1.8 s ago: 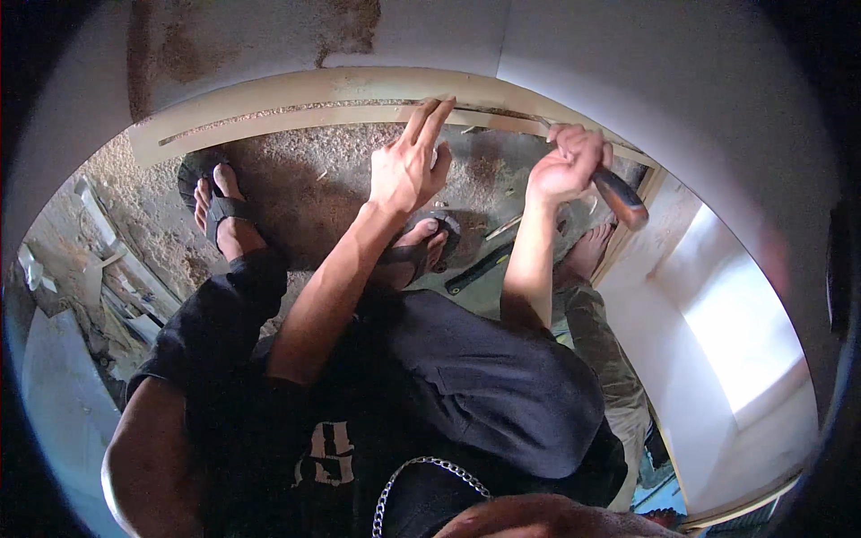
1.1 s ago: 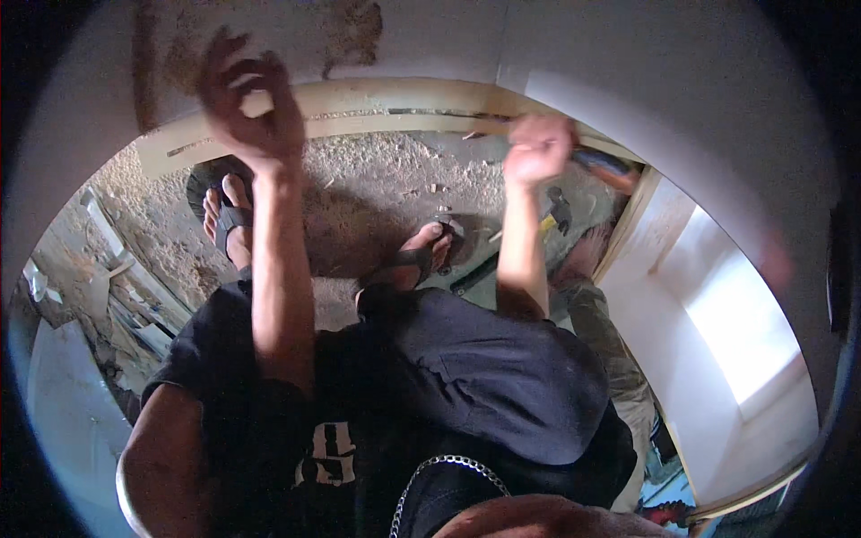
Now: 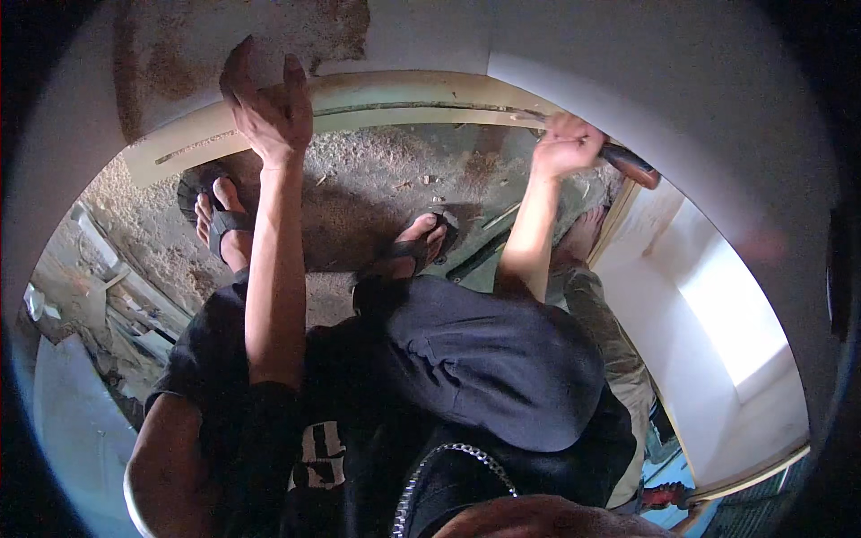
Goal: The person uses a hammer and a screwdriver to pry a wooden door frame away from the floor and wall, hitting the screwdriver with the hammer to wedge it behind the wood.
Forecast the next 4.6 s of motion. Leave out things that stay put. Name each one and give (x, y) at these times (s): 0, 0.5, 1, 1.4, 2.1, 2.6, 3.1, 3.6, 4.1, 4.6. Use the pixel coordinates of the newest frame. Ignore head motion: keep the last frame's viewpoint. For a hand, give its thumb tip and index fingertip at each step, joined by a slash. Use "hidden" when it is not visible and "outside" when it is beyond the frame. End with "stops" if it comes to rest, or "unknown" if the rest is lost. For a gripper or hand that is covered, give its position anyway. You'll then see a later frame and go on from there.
chisel-like screwdriver with black and orange handle: (595, 145) (581, 140) (588, 137) (592, 141) (573, 137) (588, 203) (565, 273) (576, 184) (566, 165) (574, 166)
claw hammer with yellow and black handle: (494, 245) (494, 245) (494, 245) (494, 245) (494, 245) (494, 245) (494, 245) (518, 263) (581, 294) (642, 349)
left hand: (296, 63)/(251, 42) (300, 59)/(257, 41) (299, 58)/(258, 41) (305, 57)/(263, 39) (306, 58)/(266, 38) (415, 135)/(389, 74) (582, 293)/(581, 272) (610, 220)/(587, 194) (613, 214)/(583, 187) (617, 209)/(594, 178)
right hand: (591, 124)/(575, 140) (578, 118)/(563, 137) (574, 111)/(563, 132) (583, 121)/(574, 141) (561, 109)/(553, 132) (580, 175)/(567, 176) (528, 214)/(535, 210) (520, 222)/(515, 222) (571, 288)/(579, 280) (629, 355)/(651, 346)

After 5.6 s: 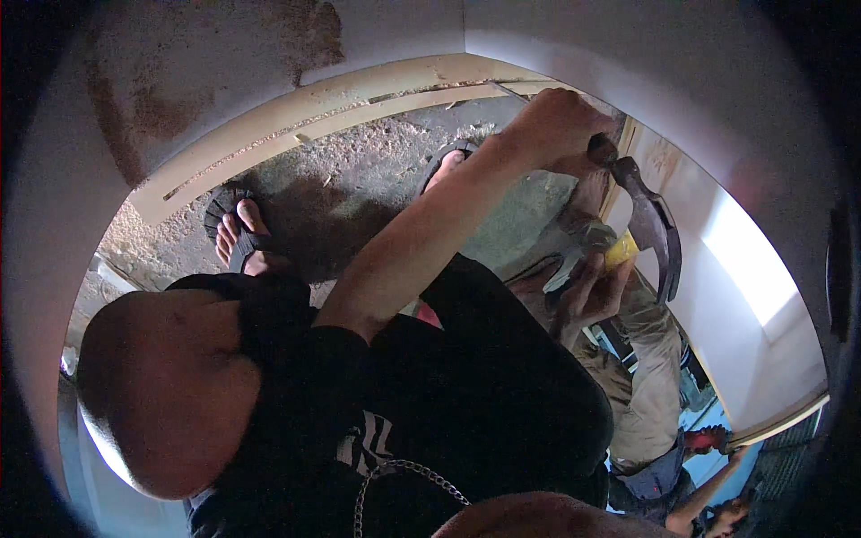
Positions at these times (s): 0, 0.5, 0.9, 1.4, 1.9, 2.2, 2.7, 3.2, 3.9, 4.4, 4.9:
chisel-like screwdriver with black and orange handle: (568, 129) (564, 145) (570, 132) (576, 108) (570, 102) (568, 101) (572, 109) (563, 140) (568, 148) (573, 113) (572, 165)
claw hammer with yellow and black handle: (612, 257) (614, 282) (623, 283) (675, 279) (657, 221) (662, 216) (659, 232) (651, 262) (617, 244) (631, 239) (588, 230)
left hand: (592, 164)/(589, 136) (586, 190)/(593, 161) (601, 173)/(595, 143) (642, 117)/(633, 85) (643, 114)/(631, 80) (642, 114)/(632, 86) (633, 118)/(633, 94) (579, 178)/(594, 152) (586, 195)/(603, 162) (612, 131)/(622, 105) (598, 209)/(611, 190)
right hand: (600, 261)/(631, 252) (599, 283)/(628, 274) (609, 286)/(640, 280) (675, 285)/(700, 276) (655, 229)/(680, 206) (661, 227)/(682, 205) (657, 232)/(673, 209) (657, 254)/(668, 238) (618, 244)/(627, 231) (641, 240)/(648, 225) (590, 226)/(601, 216)

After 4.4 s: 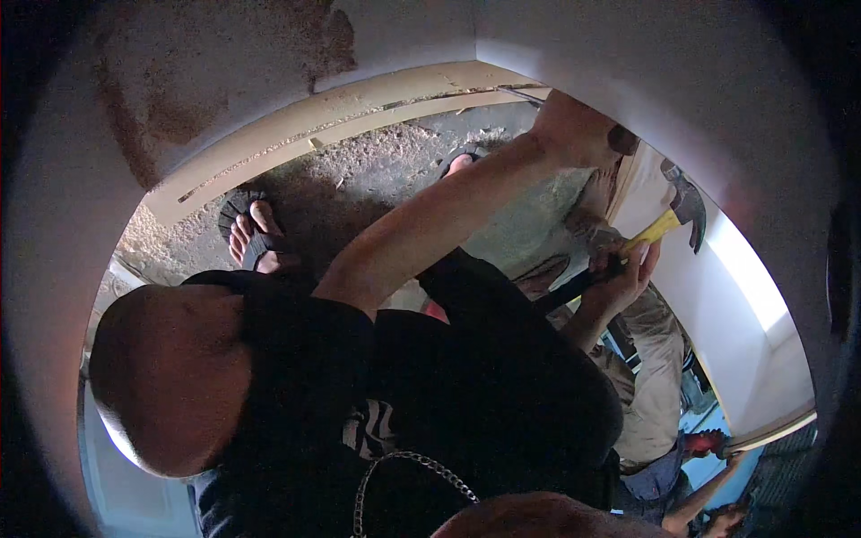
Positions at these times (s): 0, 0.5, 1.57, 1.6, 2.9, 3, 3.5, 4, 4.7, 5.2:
chisel-like screwdriver with black and orange handle: (581, 121) (579, 172) (594, 181) (593, 167) (540, 147) (538, 145) (513, 165) (540, 144) (563, 136) (566, 130)
claw hammer with yellow and black handle: (632, 249) (587, 238) (531, 246) (533, 238) (557, 232) (561, 231) (559, 235) (564, 229) (619, 266) (642, 281)
left hand: (619, 140)/(629, 114) (603, 215)/(617, 197) (607, 212)/(623, 196) (614, 206)/(628, 189) (569, 172)/(576, 157) (570, 159)/(567, 159) (551, 200)/(546, 181) (587, 157)/(573, 157) (602, 183)/(592, 146) (611, 160)/(601, 138)
right hand: (646, 246)/(653, 231) (596, 231)/(608, 221) (555, 217)/(562, 208) (554, 216)/(560, 207) (563, 228)/(567, 217) (564, 232)/(568, 221) (565, 230)/(572, 218) (568, 230)/(575, 216) (622, 269)/(635, 255) (641, 287)/(665, 270)

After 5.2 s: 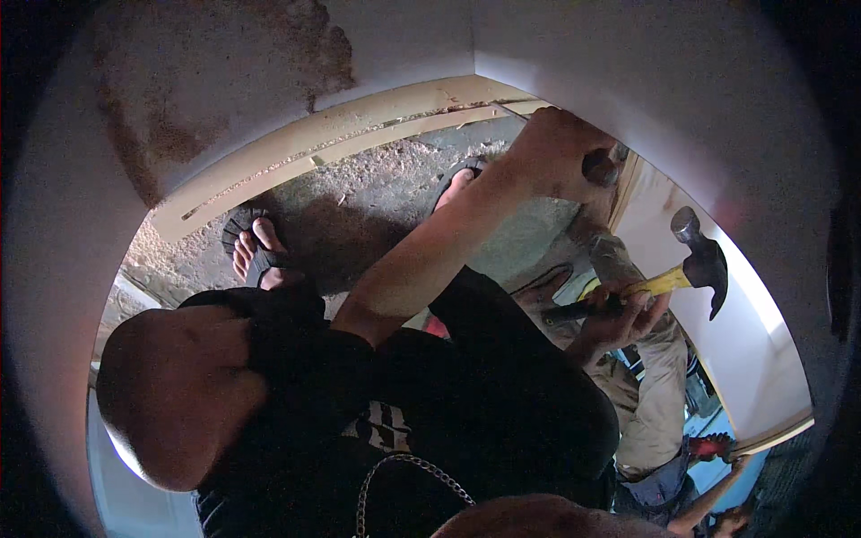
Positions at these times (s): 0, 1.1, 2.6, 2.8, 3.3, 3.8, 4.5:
chisel-like screwdriver with black and orange handle: (565, 144) (561, 148) (545, 147) (503, 171) (539, 170) (542, 140) (528, 154)
claw hammer with yellow and black handle: (643, 291) (650, 306) (628, 291) (629, 295) (622, 286) (637, 294) (609, 269)
left hand: (610, 172)/(600, 151) (584, 190)/(591, 160) (587, 161)/(568, 156) (565, 174)/(539, 179) (587, 194)/(566, 185) (588, 167)/(570, 143) (572, 189)/(558, 165)
right hand: (642, 297)/(666, 280) (628, 291)/(643, 277) (623, 298)/(643, 284) (623, 298)/(643, 286) (614, 295)/(635, 281) (640, 296)/(647, 284) (601, 278)/(615, 252)

